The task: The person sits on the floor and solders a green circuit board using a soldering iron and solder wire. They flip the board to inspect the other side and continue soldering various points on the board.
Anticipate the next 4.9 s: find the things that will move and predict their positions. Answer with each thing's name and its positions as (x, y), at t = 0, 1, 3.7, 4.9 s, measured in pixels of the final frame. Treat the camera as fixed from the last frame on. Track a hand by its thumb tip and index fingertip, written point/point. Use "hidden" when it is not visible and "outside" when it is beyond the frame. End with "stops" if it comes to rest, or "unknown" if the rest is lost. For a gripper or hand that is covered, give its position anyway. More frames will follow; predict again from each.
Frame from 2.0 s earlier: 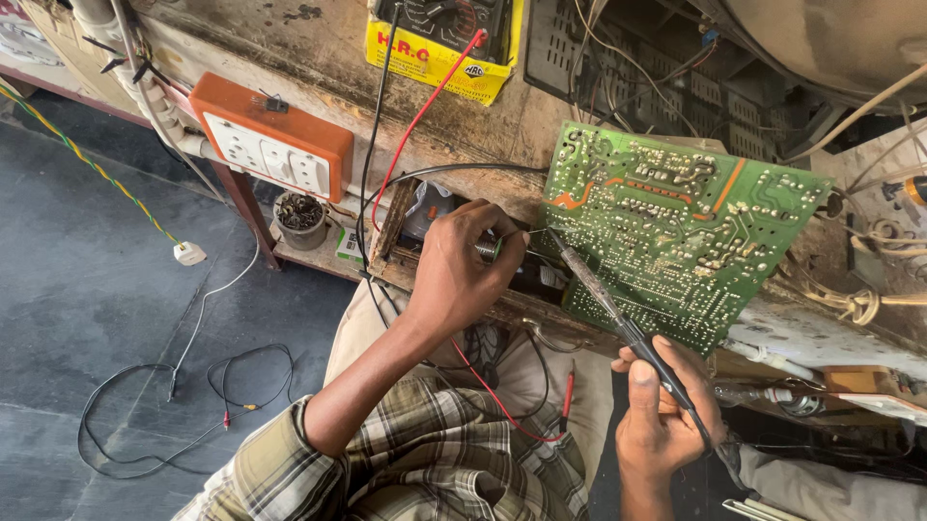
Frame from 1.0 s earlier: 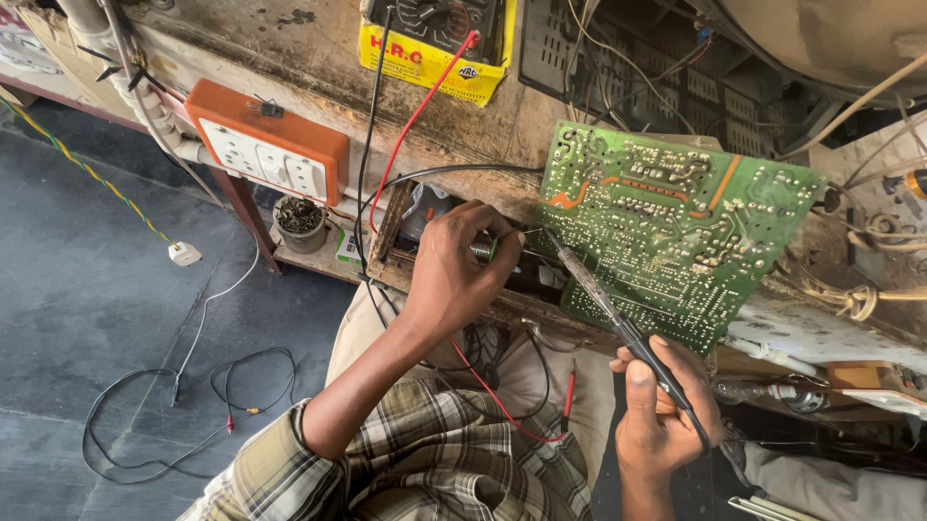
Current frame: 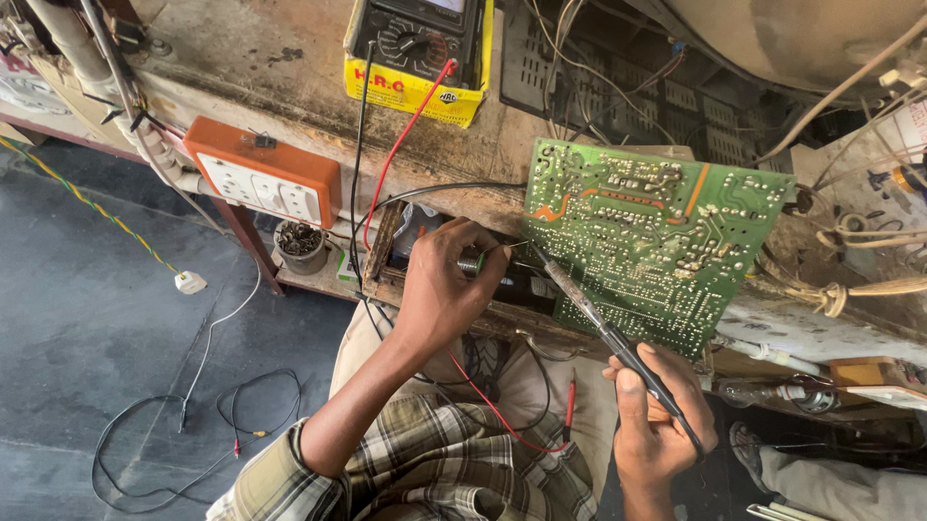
black-handled soldering iron: (614, 340) (726, 360) hidden (758, 305)
green spool of solder wire: (471, 263) (465, 264) (475, 265) (564, 187)
left hand: (504, 253)/(494, 255) (492, 254)/(482, 252) (505, 259)/(499, 251) (611, 174)/(602, 170)
right hand: (627, 372)/(643, 348) (754, 419)/(766, 387) (679, 322)/(668, 288) (786, 351)/(813, 321)

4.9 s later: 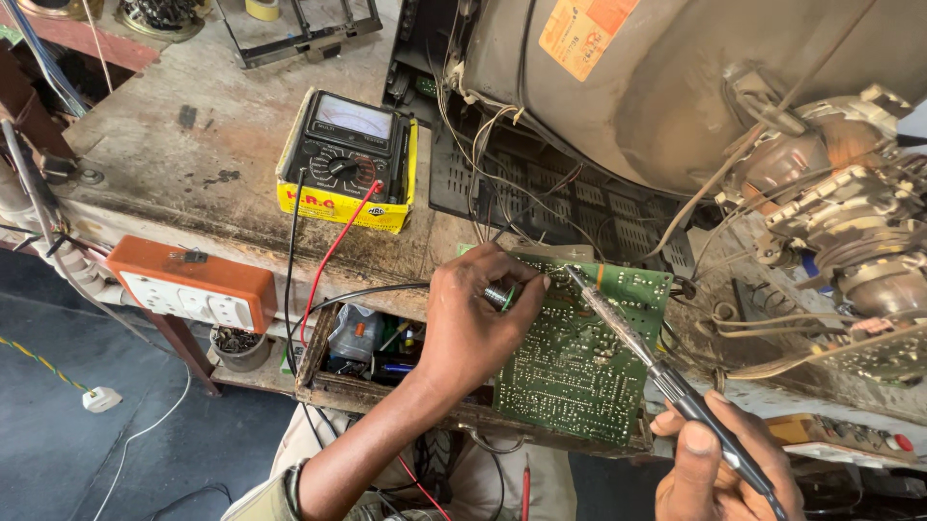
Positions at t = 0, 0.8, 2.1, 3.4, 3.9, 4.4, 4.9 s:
black-handled soldering iron: (674, 386) (681, 380) (690, 377) (701, 364) (699, 362) (710, 357) (715, 355)
green spool of solder wire: (500, 295) (505, 295) (488, 308) (418, 357) (413, 354) (505, 295) (522, 288)
left hand: (538, 283)/(531, 280) (543, 281)/(537, 276) (527, 293)/(520, 289) (453, 332)/(447, 333) (446, 328)/(439, 327) (531, 283)/(529, 278) (546, 277)/(544, 271)
right hand: (701, 429)/(718, 397) (716, 414)/(706, 392) (729, 407)/(726, 388) (738, 391)/(738, 376) (732, 390)/(736, 374) (756, 383)/(755, 372) (763, 378)/(760, 370)

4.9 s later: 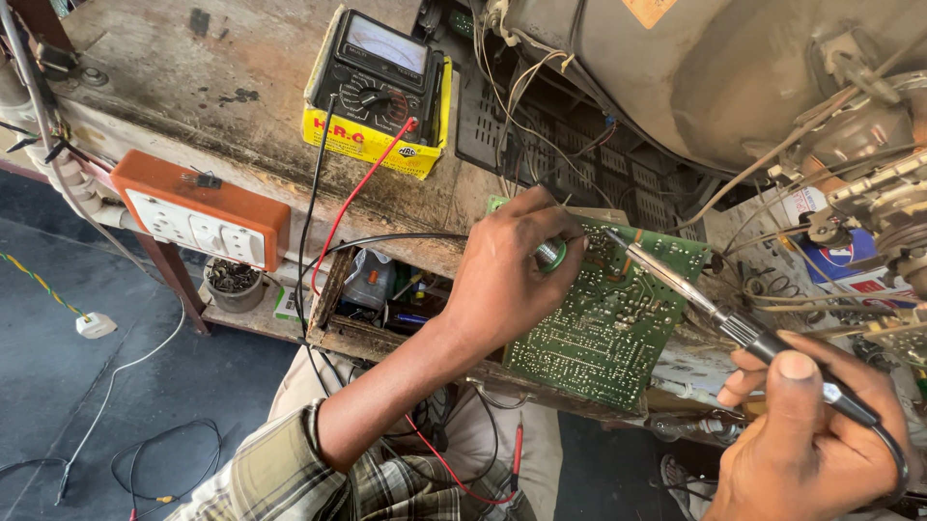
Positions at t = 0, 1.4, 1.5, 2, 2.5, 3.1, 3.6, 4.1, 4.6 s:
black-handled soldering iron: (742, 331) (727, 332) (726, 332) (721, 332) stops
green spool of solder wire: (547, 253) (554, 252) (555, 252) (557, 251) (446, 297) (417, 308) stops
left hand: (574, 244)/(573, 237) (578, 241)/(575, 236) (578, 241)/(575, 236) (580, 240)/(576, 233) (479, 271)/(475, 268) (447, 284)/(443, 282) stops
right hand: (793, 356)/(785, 348) (773, 358)/(787, 361) (770, 358)/(786, 361) (760, 365)/(780, 359) (749, 366)/(766, 361) (745, 366)/(757, 365) stops

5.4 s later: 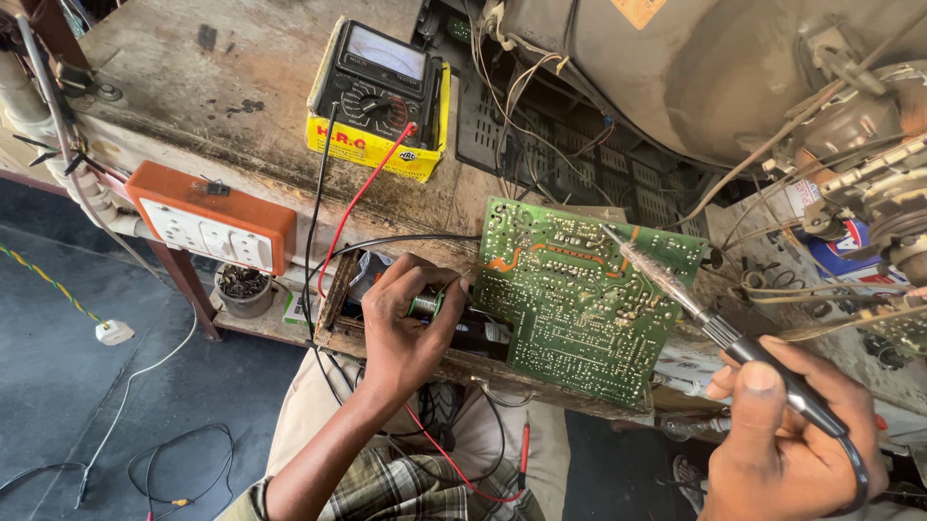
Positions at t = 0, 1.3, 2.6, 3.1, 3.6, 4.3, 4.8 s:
green circuit board: (585, 297) (585, 297) (585, 297) (585, 297) (594, 321) (564, 372) (592, 329)
black-handled soldering iron: (726, 336) outside outside outside outside outside hidden
green spool of solder wire: (427, 305) (450, 211) (516, 196) stops
left hand: (458, 285)/(453, 282) (487, 223)/(485, 186) (553, 205)/(571, 183) (740, 271)/(771, 236) (697, 279)/(734, 256) (563, 421)/(589, 437) (598, 448)/(635, 435)
right hand: (759, 370)/(774, 363) outside (856, 390)/(853, 390) (656, 447)/(607, 443) (630, 430)/(560, 413) (731, 409)/(704, 386) (738, 317)/(701, 291)

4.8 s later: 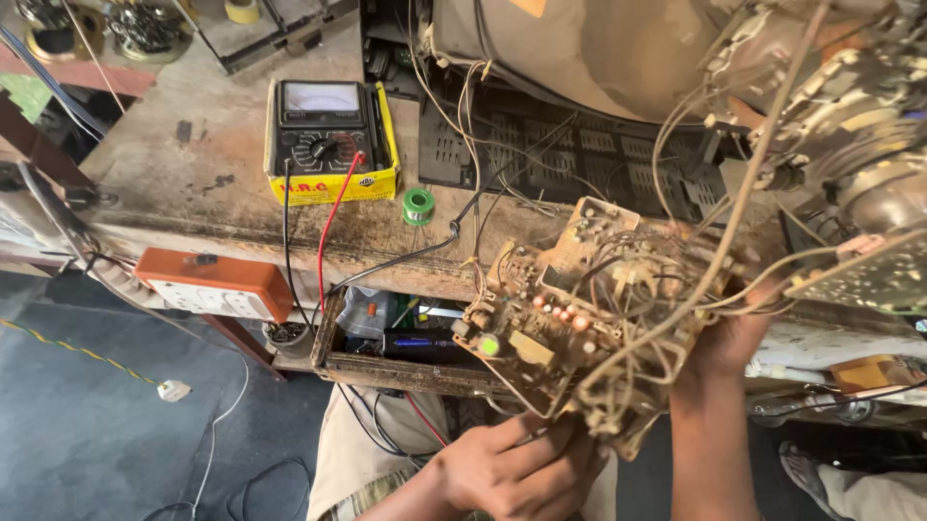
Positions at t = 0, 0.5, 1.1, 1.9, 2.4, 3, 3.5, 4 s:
green circuit board: (594, 318) (600, 287) (601, 285) (593, 291) (592, 290) (599, 291) stops
left hand: (567, 466)/(599, 450) (537, 430)/(559, 402) (521, 389)/(529, 371) (546, 403)/(529, 355) (559, 396)/(536, 314) (530, 366)/(546, 316) (530, 369)/(544, 318) (541, 377)/(520, 366)
right hand: (755, 274)/(703, 253) (700, 221)/(643, 200) (713, 194)/(645, 187) (707, 211)/(644, 192) (699, 215)/(638, 202) (711, 212)/(645, 203) (699, 212)/(650, 199) (717, 205)/(655, 199)

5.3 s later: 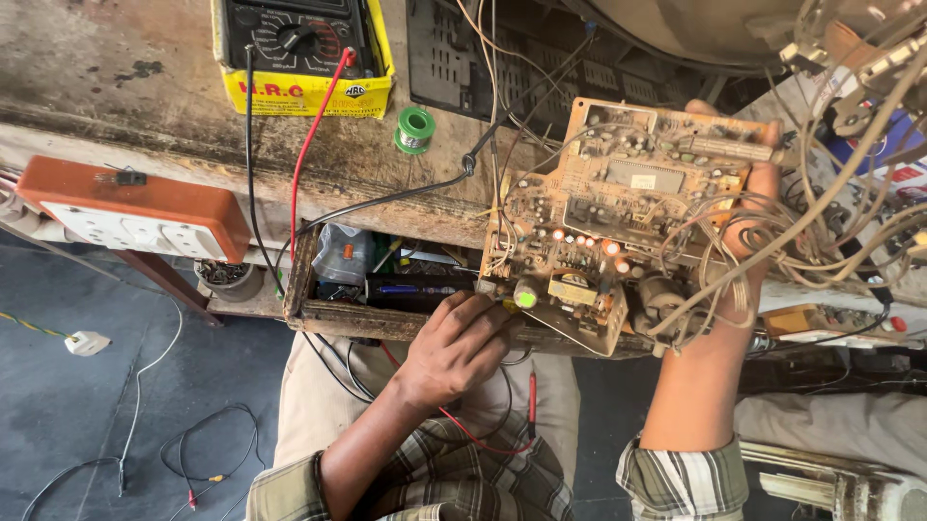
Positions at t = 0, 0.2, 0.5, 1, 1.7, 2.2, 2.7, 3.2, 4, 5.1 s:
green circuit board: (620, 227) (620, 226) (614, 230) (605, 232) (602, 229) (584, 223) (587, 221) (596, 218) (592, 211) (587, 234)
left hand: (498, 342)/(515, 323) (498, 342)/(512, 323) (497, 338)/(513, 322) (505, 334)/(514, 324) (505, 337)/(521, 316) (505, 331)/(516, 321) (499, 336)/(511, 328) (496, 346)/(500, 330) (497, 347)/(497, 331) (533, 336)/(530, 337)
right hand: (788, 130)/(722, 118) (785, 129)/(709, 117) (754, 145)/(691, 129) (707, 155)/(664, 141) (708, 162)/(691, 160) (716, 202)/(739, 182) (541, 346)/(543, 323) (509, 324)/(515, 281) (514, 302)/(519, 265) (768, 330)/(768, 335)

